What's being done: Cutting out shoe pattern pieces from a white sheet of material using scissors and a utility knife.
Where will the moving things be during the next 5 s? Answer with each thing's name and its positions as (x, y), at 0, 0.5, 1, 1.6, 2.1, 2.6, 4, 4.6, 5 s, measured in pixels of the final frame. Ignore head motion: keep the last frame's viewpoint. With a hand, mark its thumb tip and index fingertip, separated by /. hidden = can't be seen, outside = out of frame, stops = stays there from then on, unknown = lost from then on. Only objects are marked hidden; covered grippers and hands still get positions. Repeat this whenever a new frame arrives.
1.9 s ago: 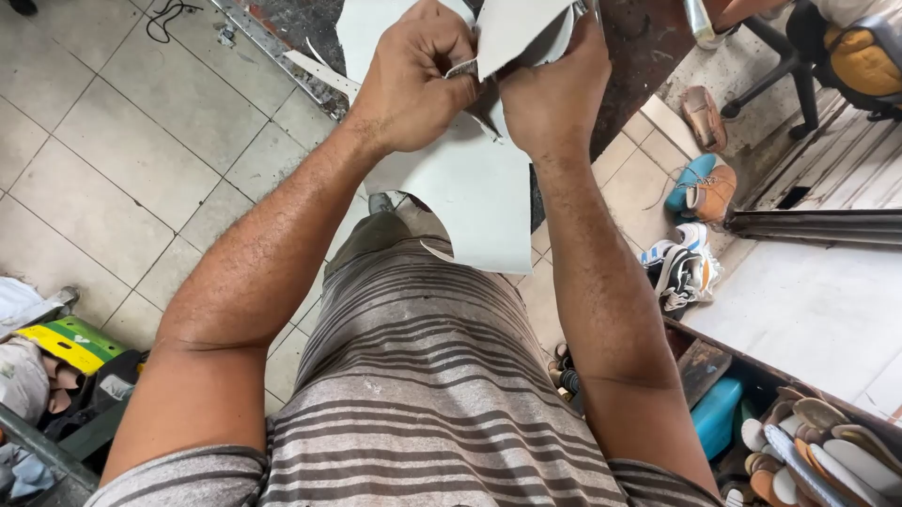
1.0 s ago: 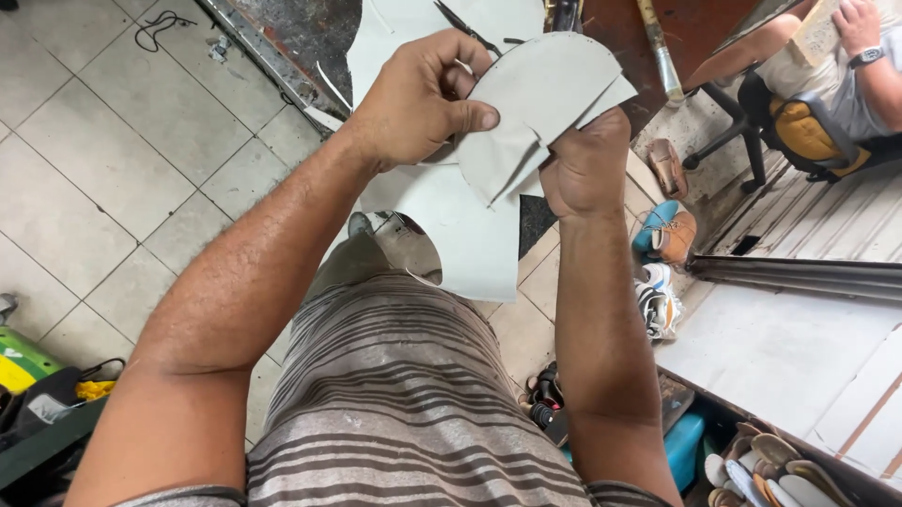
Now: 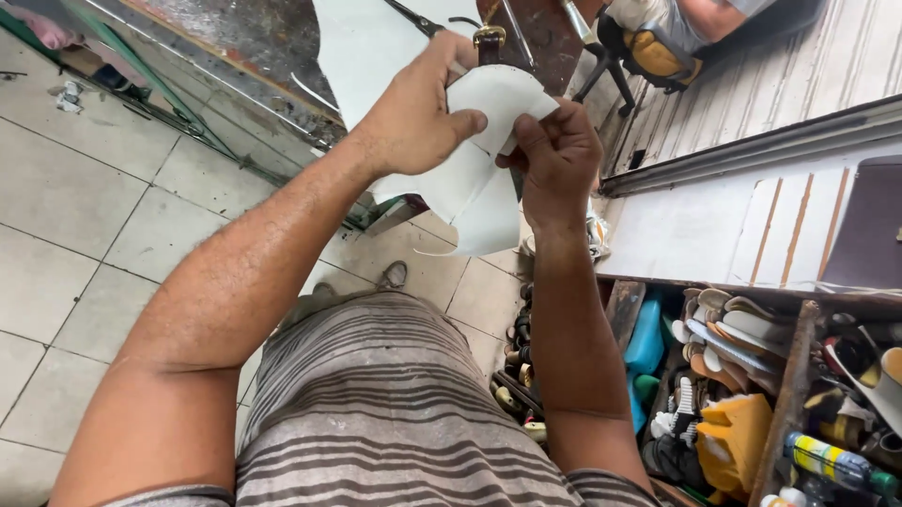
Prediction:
white curved shoe piece with buckle strap: (486, 124) (444, 110) (426, 104) (420, 106) (423, 104) (443, 91) (450, 94) (452, 95) (442, 76)
left hand: (477, 117)/(470, 78) (452, 132)/(435, 109) (424, 82)/(419, 77) (412, 74)/(411, 72) (418, 73)/(404, 70) (435, 72)/(434, 84) (435, 76)/(435, 80) (410, 98)/(426, 89) (392, 65)/(407, 58)
right hand: (522, 117)/(532, 116) (458, 103)/(467, 112) (449, 94)/(456, 111) (436, 87)/(447, 57) (450, 81)/(467, 101) (448, 75)/(475, 103) (449, 104)/(446, 61) (465, 122)/(497, 93) (419, 162)/(419, 118)

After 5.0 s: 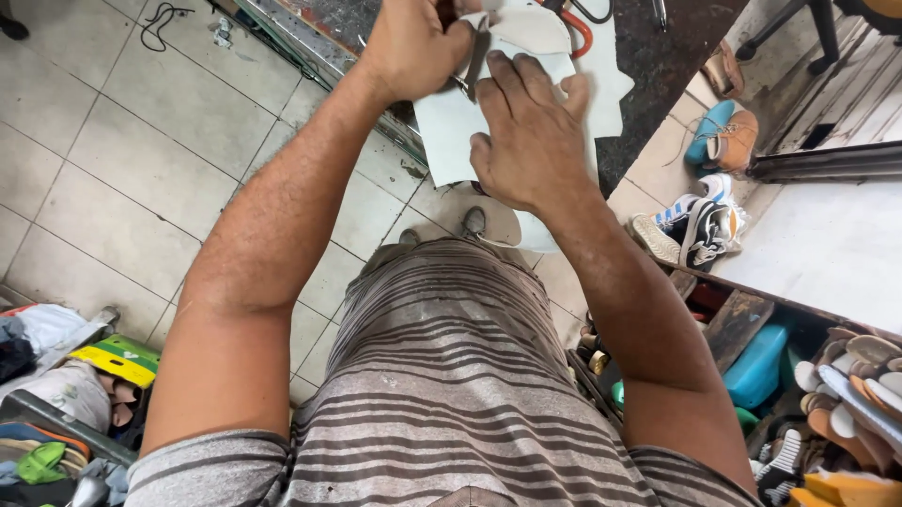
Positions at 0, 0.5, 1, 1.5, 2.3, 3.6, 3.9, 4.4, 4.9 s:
white curved shoe piece with buckle strap: (519, 37) (523, 32) (507, 23) (497, 23) (488, 20) (487, 30) (485, 29) (482, 22) (486, 12)
left hand: (459, 23)/(479, 14) (483, 89)/(476, 32) (414, 34)/(431, 14) (407, 54)/(418, 46) (408, 73)/(412, 56) (421, 86)/(415, 65) (420, 90)/(419, 71) (438, 89)/(437, 44) (424, 98)/(445, 75)
right hand: (478, 140)/(484, 88) (470, 137)/(486, 83) (468, 138)/(452, 66) (456, 132)/(449, 74) (468, 89)/(463, 86) (482, 137)/(448, 93) (476, 154)/(453, 86) (464, 146)/(468, 91) (462, 140)/(466, 94)

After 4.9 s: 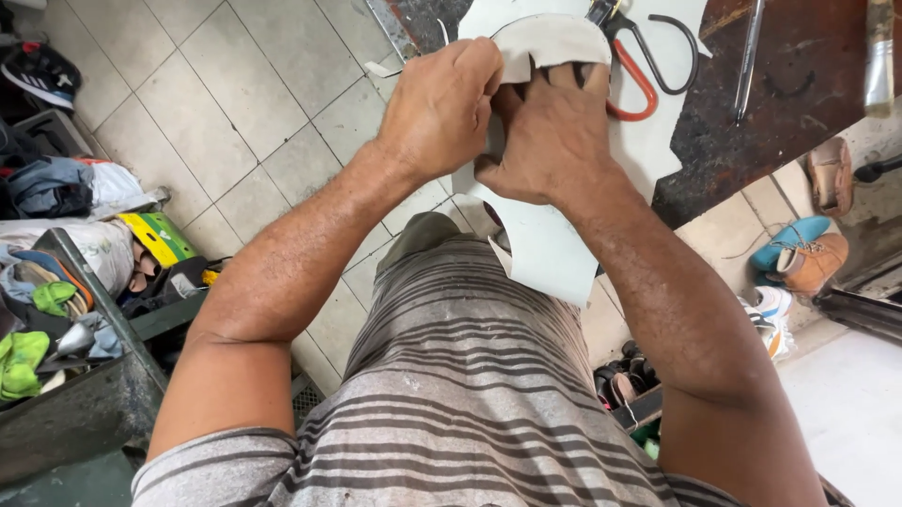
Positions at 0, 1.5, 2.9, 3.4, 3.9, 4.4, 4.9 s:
white curved shoe piece with buckle strap: (544, 42) (506, 58) (342, 99) (304, 64) (298, 61) (313, 70) (303, 75)
scissors with orange and black handles: (624, 42) (624, 42) (598, 51) (416, 212) (428, 202) (416, 206) (403, 215)
left hand: (452, 105)/(478, 90) (488, 181)/(475, 144) (356, 117)/(345, 88) (323, 89)/(288, 43) (331, 106)/(297, 58) (348, 128)/(314, 80) (345, 139)/(316, 98)
right hand: (480, 159)/(504, 115) (555, 108)/(580, 109) (630, 112)/(627, 83) (440, 231)/(455, 193) (433, 220)/(466, 205) (417, 222)/(454, 208) (399, 235)/(453, 221)

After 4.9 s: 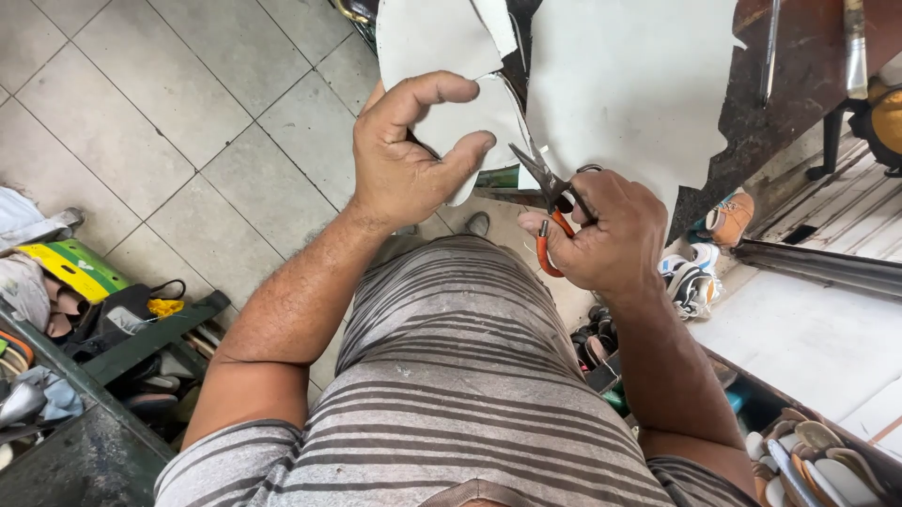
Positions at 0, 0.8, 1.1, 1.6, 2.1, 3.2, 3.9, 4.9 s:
white curved shoe piece with buckle strap: (451, 68) (458, 88) (463, 90) (468, 103) (457, 104) (474, 105) (481, 113) (492, 149)
scissors with orange and black handles: (555, 200) (553, 215) (554, 214) (557, 215) (550, 221) (555, 204) (552, 209) (565, 170)
left hand: (486, 131)/(466, 91) (494, 155)/(473, 115) (499, 158)/(479, 117) (498, 170)/(488, 133) (489, 166)/(470, 126) (506, 166)/(499, 129) (502, 173)/(498, 131) (489, 158)/(480, 132)
right hand: (519, 221)/(568, 203) (519, 238)/(548, 213) (517, 237)/(554, 211) (522, 230)/(560, 224) (513, 250)/(554, 222) (518, 231)/(556, 209) (519, 227)/(557, 216) (525, 194)/(556, 178)

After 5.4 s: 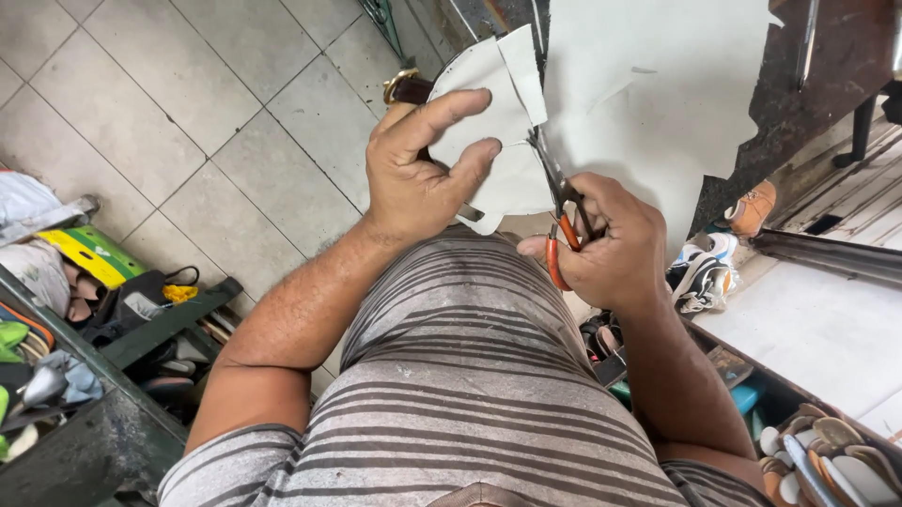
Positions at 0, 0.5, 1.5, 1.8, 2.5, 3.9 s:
white curved shoe piece with buckle strap: (496, 124) (493, 128) (502, 152) (508, 157) (515, 168) (494, 159)
left hand: (493, 140)/(475, 99) (494, 150)/(477, 105) (501, 172)/(491, 127) (503, 175)/(494, 133) (506, 189)/(506, 151) (485, 162)/(502, 119)
right hand: (516, 247)/(562, 187) (506, 249)/(556, 178) (509, 228)/(541, 193) (515, 221)/(541, 200) (517, 228)/(543, 202) (524, 208)/(553, 192)

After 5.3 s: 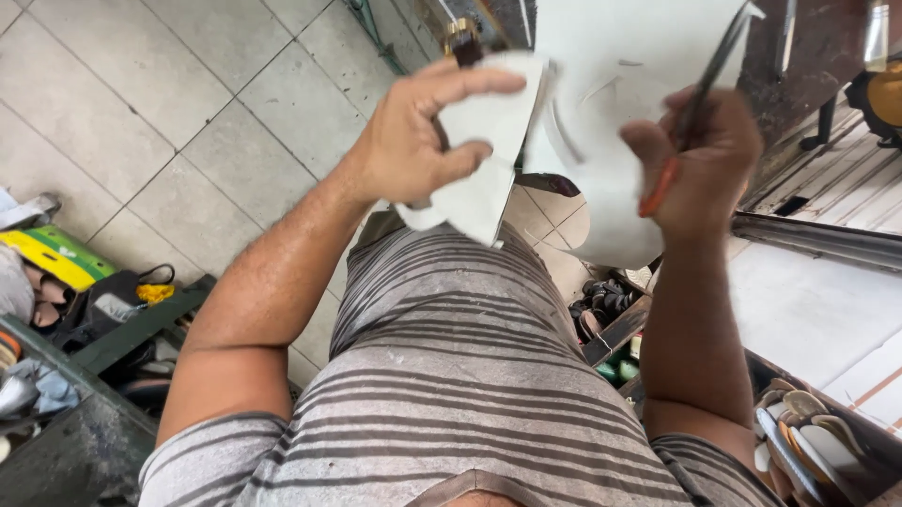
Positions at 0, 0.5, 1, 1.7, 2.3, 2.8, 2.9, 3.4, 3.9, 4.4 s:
white curved shoe piece with buckle strap: (490, 134) (565, 63) (537, 47) (537, 49) (533, 46) (531, 50) (529, 46) (497, 51) (502, 59) (498, 66)
scissors with orange and black handles: (688, 120) (635, 118) (617, 191) (632, 177) (613, 195) (605, 196) (604, 194) (573, 201) stops
left hand: (482, 145)/(515, 81) (552, 151)/(554, 105) (523, 114)/(546, 55) (527, 135)/(538, 75) (525, 133)/(546, 61) (530, 141)/(544, 69) (531, 139)/(540, 67) (534, 145)/(509, 77) (537, 154)/(516, 84) (534, 166)/(517, 104)
right hand: (622, 115)/(666, 109) (579, 118)/(615, 104) (575, 220)/(620, 185) (591, 202)/(639, 158) (589, 216)/(622, 169) (573, 226)/(625, 194) (568, 222)/(627, 195) (529, 238)/(568, 193) (528, 241)/(561, 185) (531, 216)/(564, 187)

